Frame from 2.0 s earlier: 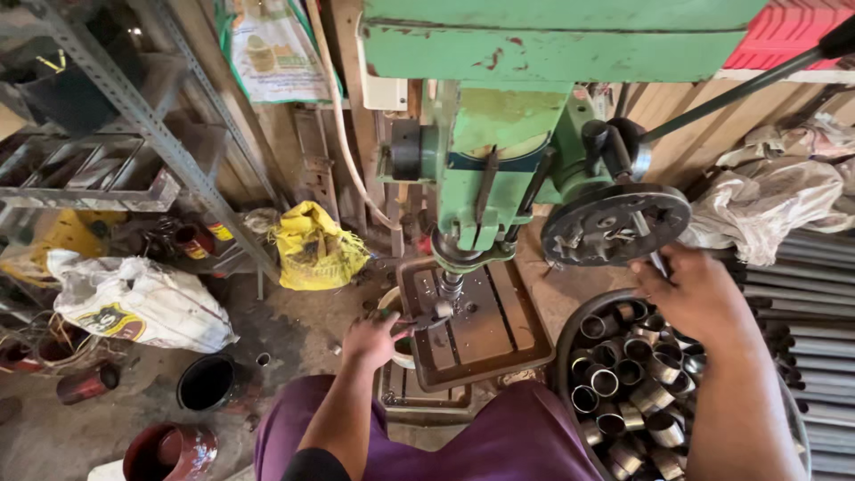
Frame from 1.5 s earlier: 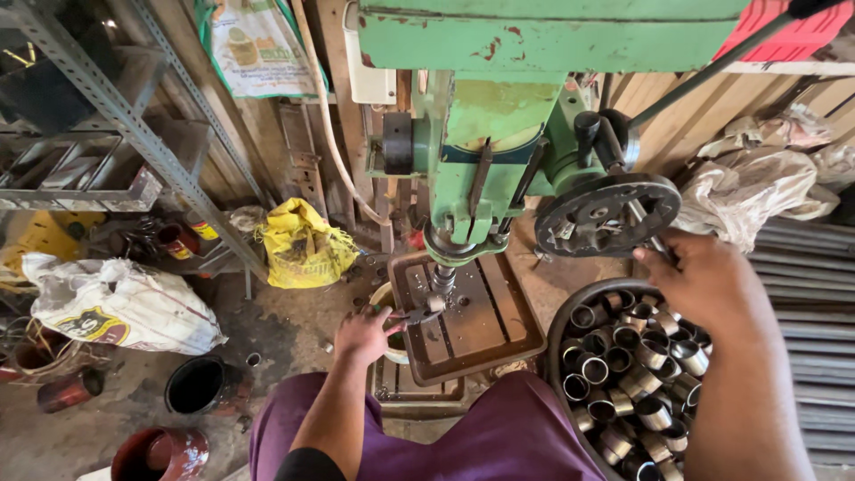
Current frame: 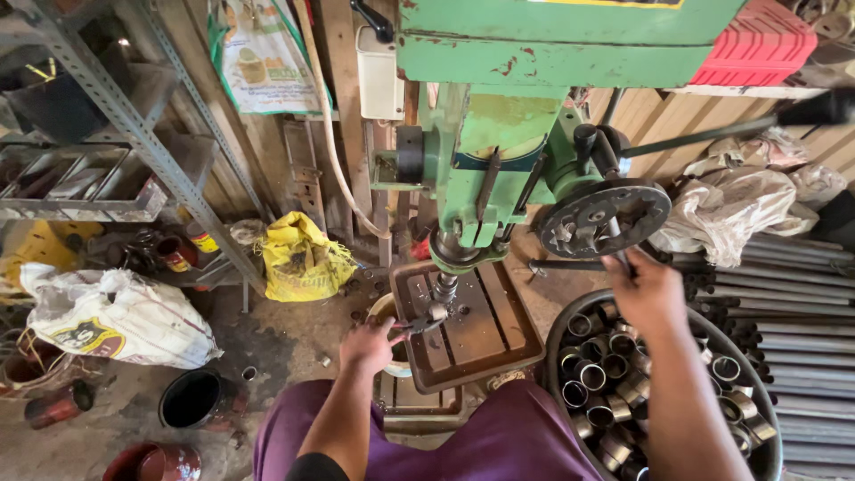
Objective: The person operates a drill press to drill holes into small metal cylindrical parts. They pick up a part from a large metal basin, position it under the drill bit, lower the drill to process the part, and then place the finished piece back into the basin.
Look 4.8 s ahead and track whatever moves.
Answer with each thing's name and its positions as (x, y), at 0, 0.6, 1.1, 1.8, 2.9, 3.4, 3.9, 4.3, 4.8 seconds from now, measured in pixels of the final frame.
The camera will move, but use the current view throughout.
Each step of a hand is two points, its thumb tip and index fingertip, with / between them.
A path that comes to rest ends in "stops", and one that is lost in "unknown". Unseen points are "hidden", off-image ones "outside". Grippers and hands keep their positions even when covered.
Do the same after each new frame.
red-handled pliers: (412, 327) (413, 329) (405, 335) (339, 328) (478, 366) (477, 369) (465, 371) stops
short steel sleeve: hidden hidden hidden hidden (536, 356) (520, 360) (501, 357) stops
left hand: (393, 338)/(394, 321) (399, 337)/(395, 330) (390, 362)/(379, 338) (331, 347)/(325, 345) (434, 378)/(443, 357) (438, 382)/(451, 361) (438, 378)/(442, 364) (442, 381)/(446, 358) (447, 380)/(456, 353)
right hand: (609, 264)/(617, 257) (665, 275)/(761, 256) (596, 292)/(643, 263) (562, 357)/(568, 343) (553, 345)/(538, 345) (523, 353)/(518, 359) (522, 356)/(516, 344) (508, 366)/(502, 347) (506, 366)/(500, 349)

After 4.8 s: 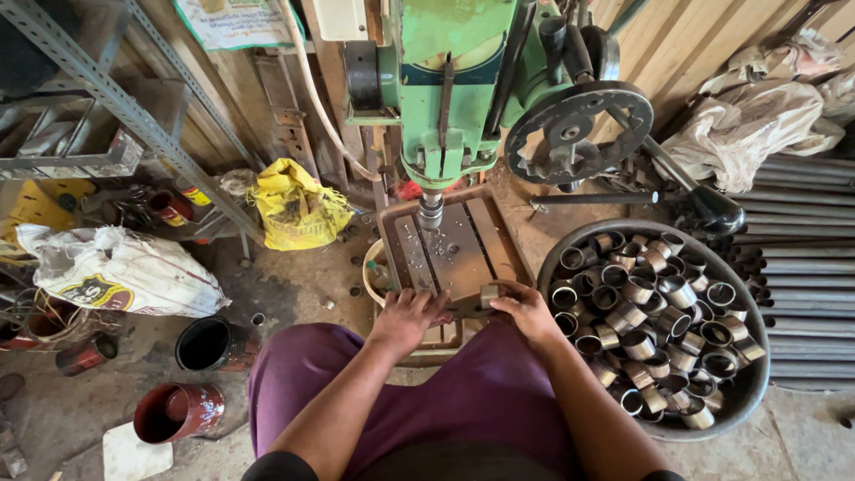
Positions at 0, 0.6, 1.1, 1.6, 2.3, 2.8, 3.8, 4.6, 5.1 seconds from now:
red-handled pliers: (454, 306) (458, 304) (408, 277) (401, 269) stops
three-spoke drill feed lever: (603, 57) (603, 57) (603, 57) (600, 63) (600, 66) (607, 69) (600, 65) (599, 66) (614, 75)
short steel sleeve: (490, 295) (490, 291) (433, 259) (424, 251) stops
left hand: (437, 317)/(445, 292) (436, 315)/(441, 288) (401, 285)/(389, 273) (393, 279)/(381, 266) stops
right hand: (496, 302)/(491, 286) (494, 300)/(490, 281) (652, 219)/(635, 219) (635, 195)/(641, 174) (624, 196)/(628, 173) (607, 203)/(616, 182) (593, 192)/(602, 171) (589, 189)/(598, 171) (624, 156)/(618, 160)

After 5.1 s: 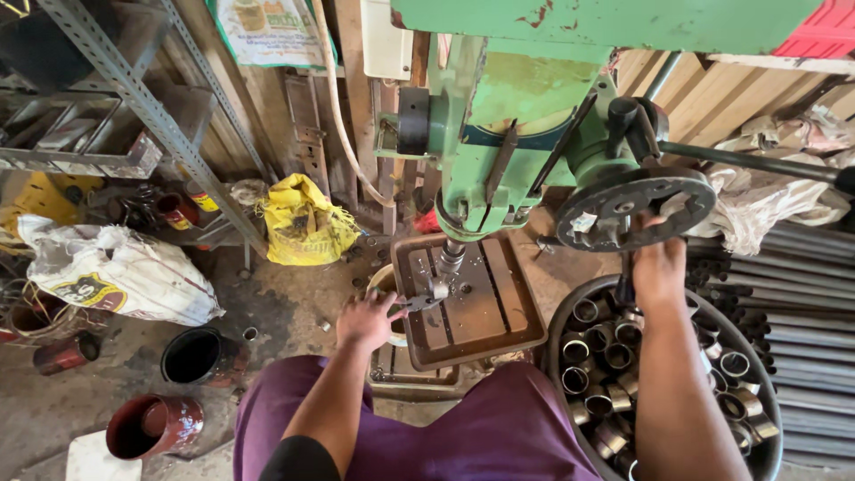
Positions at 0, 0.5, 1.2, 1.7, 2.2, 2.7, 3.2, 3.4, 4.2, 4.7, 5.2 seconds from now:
red-handled pliers: (414, 305) (416, 304) (414, 305) (414, 303) (417, 305) (414, 306) (402, 295) (285, 296) (229, 363) (246, 356) (420, 326)
three-spoke drill feed lever: (653, 139) (651, 133) (639, 128) (640, 128) (644, 132) (645, 131) (641, 119) stops
short steel sleeve: (438, 289) (439, 289) (438, 291) (437, 288) (440, 290) (437, 288) (424, 273) (315, 272) hidden hidden hidden
left hand: (403, 311)/(393, 298) (406, 315)/(393, 298) (402, 314)/(390, 300) (404, 313)/(390, 299) (402, 316)/(392, 302) (407, 314)/(391, 304) (373, 321)/(376, 298) (273, 323)/(271, 314) (247, 374)/(223, 365) (255, 377)/(261, 357) (386, 360)/(404, 350)
right hand: (654, 217)/(646, 219) (774, 79)/(660, 59) (639, 256)/(631, 224) (636, 244)/(647, 232) (614, 246)/(615, 244) (787, 274)/(796, 228) (653, 274)/(690, 249) (575, 297)/(582, 290) (572, 369)/(572, 347) (571, 349)/(589, 332) (570, 350)/(572, 321)

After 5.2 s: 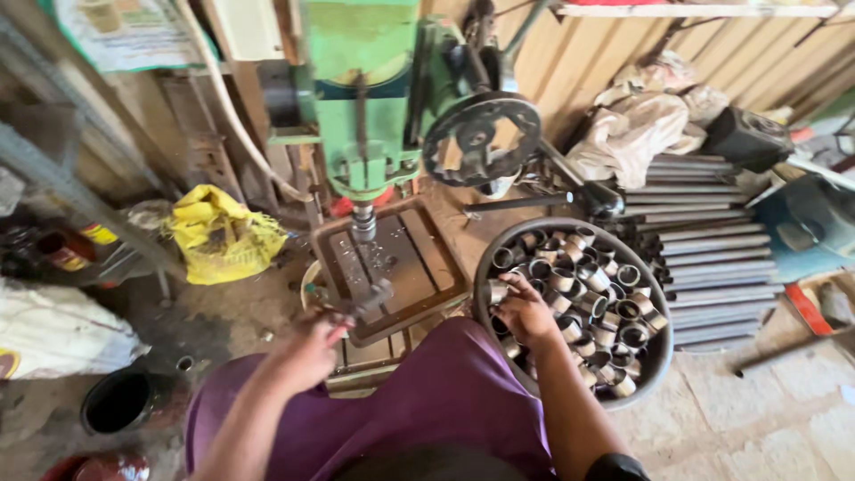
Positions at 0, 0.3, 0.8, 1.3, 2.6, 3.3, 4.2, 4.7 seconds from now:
red-handled pliers: (355, 309) (445, 335) (462, 334) (461, 332) (444, 331) (448, 329) (439, 334) (385, 314)
short steel sleeve: (498, 291) (503, 302) (494, 313) (491, 309) (499, 296) (490, 308) (470, 314) (408, 294)
left hand: (327, 347)/(344, 335) (412, 371)/(422, 363) (430, 369)/(448, 353) (433, 373)/(446, 362) (419, 369)/(427, 352) (418, 362)/(425, 349) (413, 368)/(423, 357) (370, 330)/(360, 308)
right hand: (502, 303)/(500, 277) (515, 315)/(502, 282) (511, 328)/(494, 299) (505, 321)/(488, 288) (516, 285)/(494, 282) (499, 292)/(483, 295) (468, 307)/(464, 295) (540, 269)/(525, 264)

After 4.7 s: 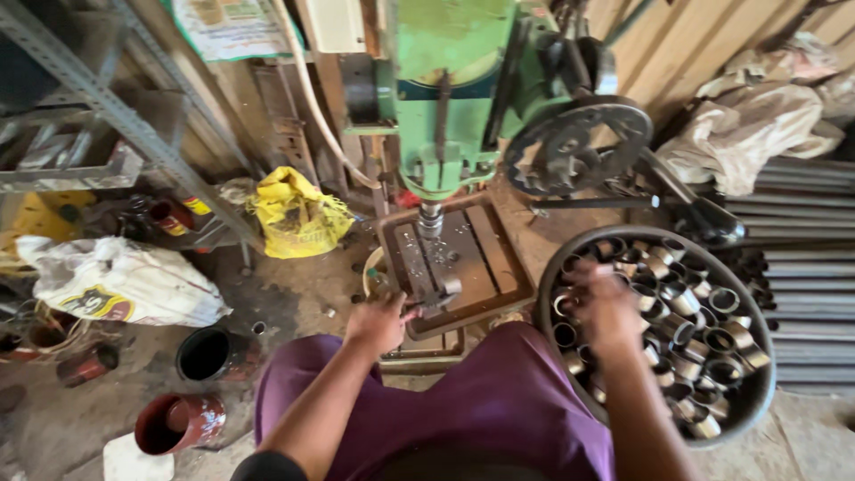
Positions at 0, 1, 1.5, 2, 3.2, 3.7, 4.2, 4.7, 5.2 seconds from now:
red-handled pliers: (425, 302) (398, 282) stops
three-spoke drill feed lever: (598, 69) (593, 78) (594, 73) (601, 77) (603, 78) (605, 80) (607, 80) (613, 89) (608, 83)
short steel sleeve: (450, 285) (420, 263) stops
left hand: (409, 317)/(400, 294) (389, 291)/(377, 278) (384, 294)/(377, 275) (386, 291)/(376, 280) (385, 289)/(379, 282) (390, 288)/(379, 282) (390, 287)/(378, 279) (388, 287)/(378, 277) (376, 292)/(376, 279)
right hand: (594, 274)/(578, 266) (612, 213)/(618, 198) (595, 205)/(611, 185) (595, 208)/(607, 187) (585, 198)/(602, 183) (586, 200)/(597, 182) (589, 191)/(582, 204) (600, 176)/(586, 190) (687, 23)/outside

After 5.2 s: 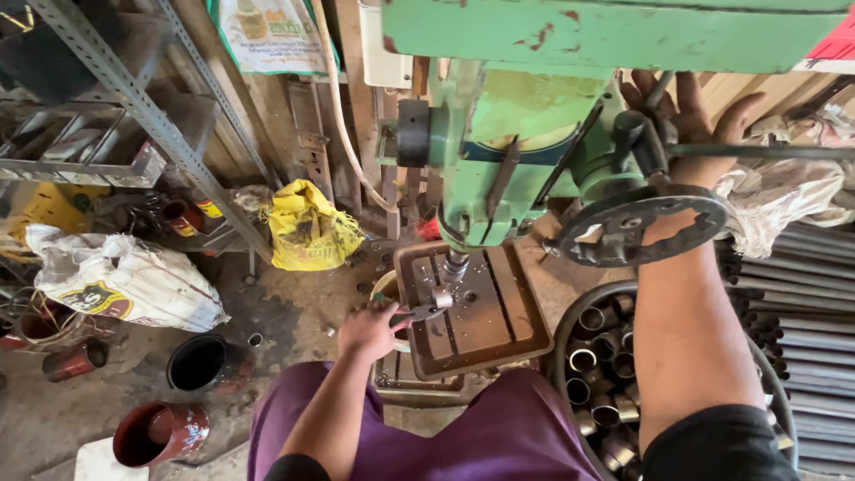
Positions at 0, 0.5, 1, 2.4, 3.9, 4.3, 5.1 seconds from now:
red-handled pliers: (418, 314) (415, 313) (418, 315) (417, 315) (298, 336) (355, 327) (471, 362)
three-spoke drill feed lever: (660, 146) (662, 155) (649, 137) (648, 137) (641, 125) stops
left hand: (393, 326)/(394, 312) (402, 324)/(395, 307) (405, 326)/(396, 313) (397, 328)/(394, 316) (306, 356)/(285, 333) (336, 363)/(344, 344) (430, 387)/(450, 364)
right hand: (766, 105)/(675, 67) (833, 170)/(723, 184) (646, 267)/(653, 251) (627, 275)/(644, 251) (577, 362)/(590, 336) (570, 355)/(590, 336) (526, 376)/(515, 350)

